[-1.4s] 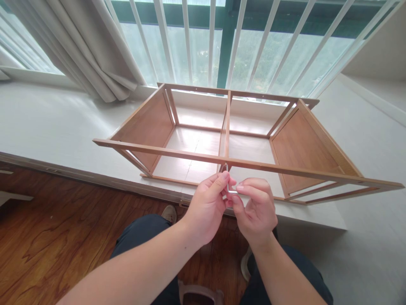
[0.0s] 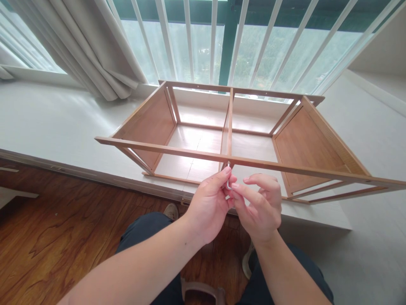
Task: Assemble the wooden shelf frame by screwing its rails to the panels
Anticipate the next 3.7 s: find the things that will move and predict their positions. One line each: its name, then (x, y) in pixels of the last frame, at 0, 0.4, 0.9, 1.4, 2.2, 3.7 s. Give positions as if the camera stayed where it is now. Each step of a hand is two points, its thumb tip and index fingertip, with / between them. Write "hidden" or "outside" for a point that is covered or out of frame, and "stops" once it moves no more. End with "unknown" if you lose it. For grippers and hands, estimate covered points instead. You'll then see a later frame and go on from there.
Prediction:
right hand: (237, 189)/(233, 188) (234, 193)/(231, 189) (237, 192)/(243, 190) (234, 187)/(226, 185) (235, 191)/(236, 191) (238, 189)/(232, 187)

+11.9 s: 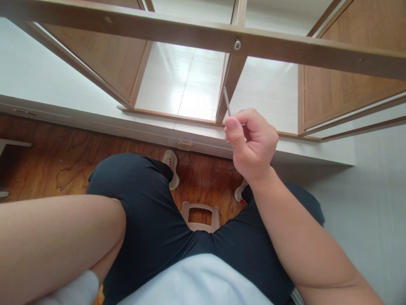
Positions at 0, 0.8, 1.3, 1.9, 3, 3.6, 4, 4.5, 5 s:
silver hex key: (227, 103) (231, 107) (246, 92) (234, 74) (227, 69) (229, 65) (225, 70) (227, 74) (229, 71)
right hand: (232, 122)/(226, 136) (228, 126)/(226, 140) (243, 117)/(236, 132) (226, 101)/(225, 119) (228, 105)/(232, 81) (233, 93)/(233, 62) (226, 101)/(233, 94) (225, 103)/(232, 102) (234, 101)/(249, 74)

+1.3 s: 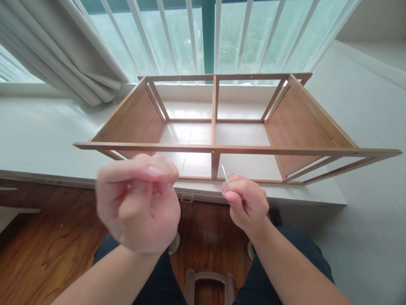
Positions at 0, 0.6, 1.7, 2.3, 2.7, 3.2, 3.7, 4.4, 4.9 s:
silver hex key: (226, 177) (218, 166) (213, 164) stops
right hand: (226, 195)/(225, 202) (215, 184)/(217, 193) (217, 183)/(216, 175) (218, 178)/(213, 175) (215, 181)/(218, 180) (215, 182)/(219, 182) (220, 181)/(224, 171) (221, 181)/(214, 178) (223, 183)/(221, 177)

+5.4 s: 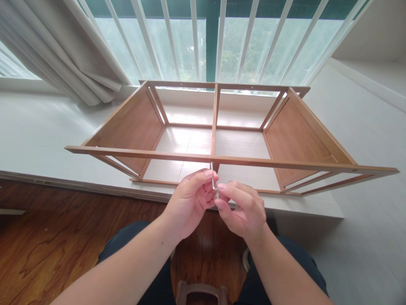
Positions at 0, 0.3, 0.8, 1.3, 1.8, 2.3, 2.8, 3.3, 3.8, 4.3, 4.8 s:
right hand: (219, 199)/(219, 189) (217, 200)/(215, 188) (215, 199)/(210, 186) (214, 198)/(199, 190) (222, 194)/(212, 189) (221, 196)/(214, 192) (218, 200)/(209, 190) (215, 203)/(200, 188) (222, 198)/(209, 185) (223, 204)/(214, 191) (216, 203)/(203, 189)

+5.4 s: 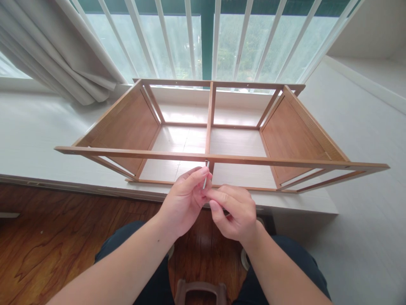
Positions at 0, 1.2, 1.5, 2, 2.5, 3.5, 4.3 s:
right hand: (214, 202)/(200, 196) (219, 199)/(205, 185) (219, 200)/(204, 187) (219, 203)/(210, 186) (215, 202)/(201, 188) (223, 210)/(210, 196) (218, 204)/(203, 188)

